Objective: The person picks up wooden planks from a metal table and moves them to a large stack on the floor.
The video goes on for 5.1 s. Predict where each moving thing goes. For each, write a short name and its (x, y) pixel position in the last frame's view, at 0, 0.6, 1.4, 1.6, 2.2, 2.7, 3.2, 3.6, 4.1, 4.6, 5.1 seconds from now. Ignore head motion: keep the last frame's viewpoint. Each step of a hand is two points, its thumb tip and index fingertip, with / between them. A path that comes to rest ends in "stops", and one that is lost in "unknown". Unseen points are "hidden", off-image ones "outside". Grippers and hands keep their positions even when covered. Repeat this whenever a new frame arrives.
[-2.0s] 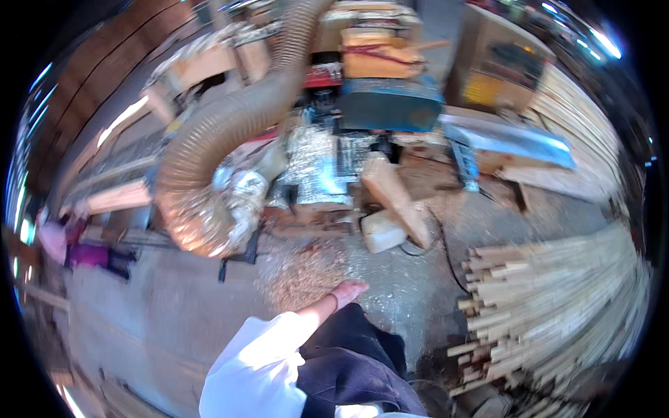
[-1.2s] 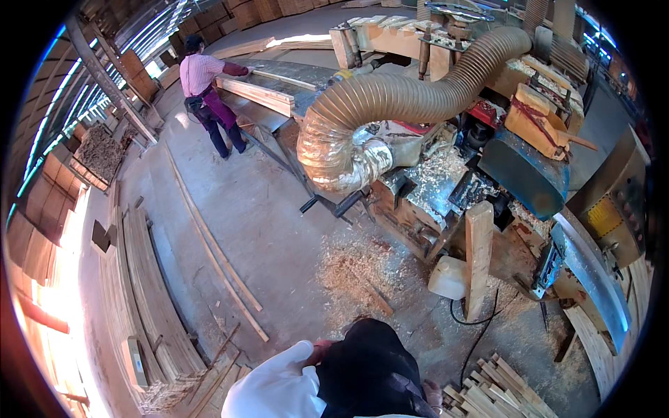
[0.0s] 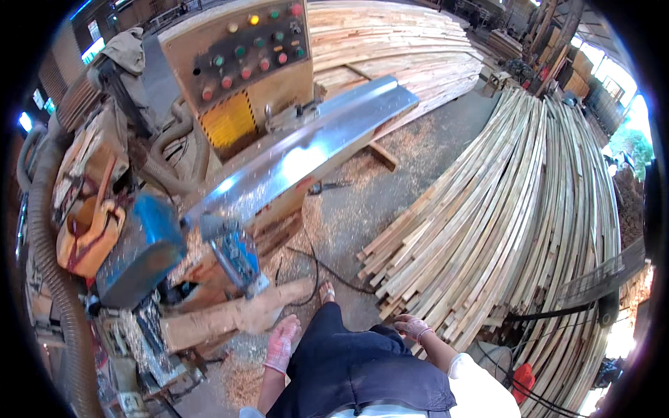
long pale wooden plank: hidden hidden hidden hidden hidden hidden hidden hidden (449, 32) (462, 32) (469, 40)
left hand: (291, 327)/(293, 320) (342, 205)/(339, 197) (382, 100)/(370, 86) (385, 94)/(372, 82) (423, 93)/(417, 93) (455, 103)/(454, 107) (452, 89)/(448, 93) (447, 100)/(443, 107) (462, 84)/(463, 87) (449, 61)/(447, 62) (457, 66)/(455, 68)
right hand: (394, 324)/(393, 321) (412, 312)/(411, 312) (449, 151)/(449, 154) (451, 138)/(450, 143) (479, 143)/(478, 147) (487, 112)/(485, 114) (475, 92)/(474, 95) (465, 67)/(463, 68) (454, 57)/(452, 57) (477, 62)/(472, 62) (482, 73)/(475, 70)

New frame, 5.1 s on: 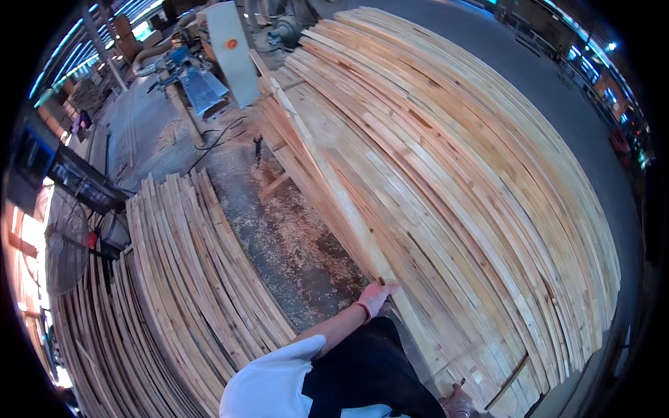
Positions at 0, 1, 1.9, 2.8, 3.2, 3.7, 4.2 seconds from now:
long pale wooden plank: (350, 214) (305, 265) (268, 151) (250, 65) stops
long pale wooden plank: hidden hidden (461, 178) (487, 179) (475, 165) (430, 195) (370, 211)
left hand: (396, 286)/(396, 284) (384, 294)/(392, 297) (347, 271)/(355, 278) (318, 257)/(329, 259) (341, 260)/(351, 262) (443, 250)/(447, 255) (405, 274)/(414, 277)
right hand: (441, 400)/(456, 386) (467, 409)/(483, 387) (344, 259)/(357, 247) (533, 251)/(541, 246) (536, 254)/(539, 255) (472, 331)/(479, 327) (435, 415)/(447, 407)

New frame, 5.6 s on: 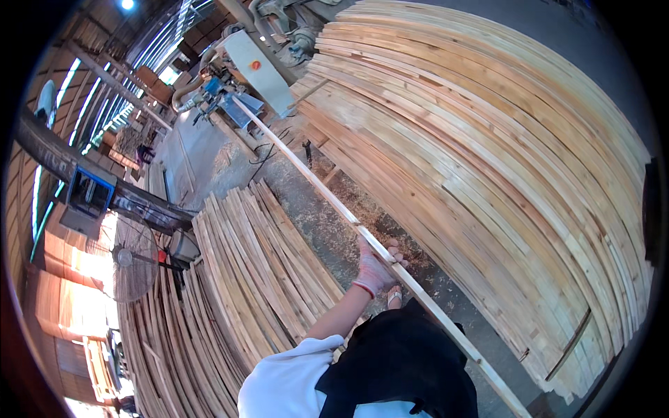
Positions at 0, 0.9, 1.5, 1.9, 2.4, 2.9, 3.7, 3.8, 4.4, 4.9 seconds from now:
long pale wooden plank: (350, 217) (299, 115) (313, 81) (316, 39) (316, 39) (316, 39) hidden hidden hidden hidden
long pale wooden plank: hidden hidden (538, 117) (538, 117) (509, 91) (436, 131) (366, 185) (368, 191) (450, 272) (353, 211)
left hand: (357, 236)/(393, 242) (347, 179)/(363, 181) (333, 182)/(342, 184) (352, 234)/(368, 230) (385, 228)/(398, 229) (441, 190)/(455, 195) (393, 214)/(405, 216) (379, 212)/(398, 211) (407, 247)/(434, 255) (365, 236)/(394, 242)
right hand: (560, 404)/(567, 402) (444, 251)/(443, 252) (497, 214)/(505, 212) (578, 162)/(589, 153) (579, 164)/(586, 162) (515, 248)/(517, 255) (479, 378)/(486, 374) (492, 368)/(498, 361) (500, 351)/(524, 341) (554, 408)/(562, 407)

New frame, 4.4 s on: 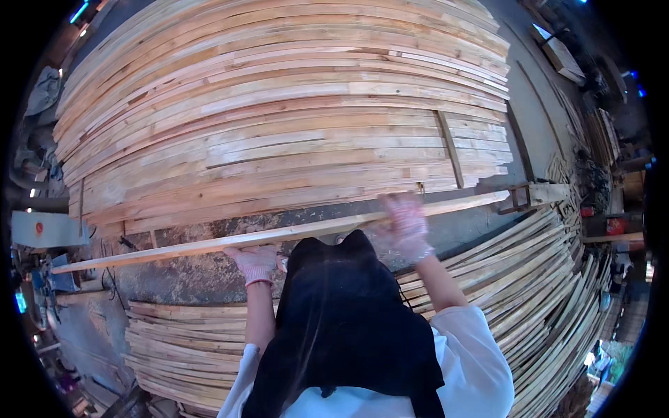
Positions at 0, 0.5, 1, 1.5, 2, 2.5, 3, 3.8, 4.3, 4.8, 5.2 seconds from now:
long pale wooden plank: (246, 240) (140, 291) (93, 289) (79, 263) (56, 216) (56, 216) (56, 216) (56, 216) hidden hidden hidden
long pale wooden plank: hidden hidden hidden (175, 134) (175, 134) (279, 71) (244, 101) (121, 213) (120, 270) (121, 286) (99, 290)
left hand: (222, 246)/(244, 227) (192, 274)/(209, 255) (204, 241)/(216, 233) (190, 245)/(208, 238) (140, 259)/(146, 252) (178, 220)/(187, 215) (199, 194)/(202, 195) (216, 204)/(226, 200) (213, 244)/(220, 238) (267, 242)/(277, 236) (204, 245)/(214, 235)
right hand: (384, 222)/(392, 195) (495, 192)/(501, 184) (401, 200)/(393, 190) (216, 234)/(219, 224) (280, 153)/(291, 144) (329, 102)/(326, 95) (329, 115)/(328, 115) (416, 255)/(419, 233) (413, 250)/(414, 227) (323, 249)/(320, 224) (393, 206)/(403, 203)

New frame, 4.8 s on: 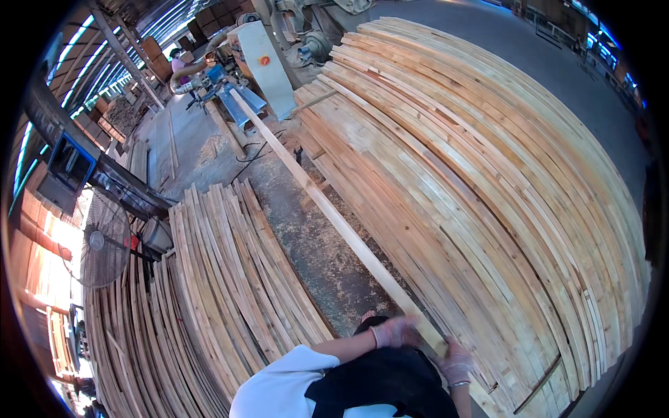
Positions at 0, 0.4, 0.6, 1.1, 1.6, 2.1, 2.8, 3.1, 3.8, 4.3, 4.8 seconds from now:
long pale wooden plank: (337, 219) (329, 201) (301, 166) (314, 144) (341, 110) (341, 110) (341, 110) (341, 110) hidden hidden hidden
long pale wooden plank: hidden hidden hidden (455, 173) (455, 173) (501, 222) (384, 182) (351, 185) (379, 261) (341, 227) (314, 179)
left hand: (417, 316)/(425, 320) (390, 267)/(399, 269) (365, 223)/(375, 227) (360, 248)/(374, 257) (330, 202)/(342, 200) (364, 240)/(376, 243) (411, 264)/(418, 267) (394, 269)/(400, 270) (402, 301)/(408, 303) (388, 287)/(390, 285) (379, 239)/(385, 240)
right hand: (432, 359)/(448, 345) (493, 385)/(494, 388) (472, 353)/(472, 354) (384, 259)/(391, 255) (470, 277)/(478, 275) (525, 288)/(527, 286) (438, 380)/(441, 373) (439, 416)/(442, 414) (426, 342)/(438, 326) (520, 417)/(523, 416) (521, 392)/(511, 380)

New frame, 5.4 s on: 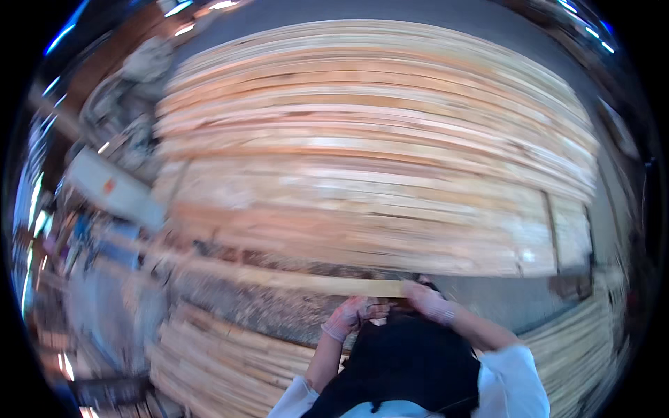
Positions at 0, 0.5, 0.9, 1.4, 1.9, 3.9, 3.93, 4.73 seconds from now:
long pale wooden plank: (246, 274) (202, 240) (165, 193) (165, 193) (165, 193) hidden hidden hidden
long pale wooden plank: hidden (434, 157) (401, 155) (349, 200) (318, 236) (268, 286) (261, 285) (243, 265)
left hand: (354, 291)/(369, 291) (271, 281)/(275, 278) (338, 270)/(342, 268) (366, 234)/(381, 232) (356, 247)/(371, 244) (361, 288)/(364, 280) (354, 287)/(359, 279) (376, 285)/(382, 284)
right hand: (405, 287)/(397, 290) (437, 215)/(437, 216) (479, 173)/(481, 160) (491, 244)/(493, 232) (534, 317)/(542, 302) (555, 260)/(550, 265) (555, 260)/(549, 266) (383, 276)/(384, 267)

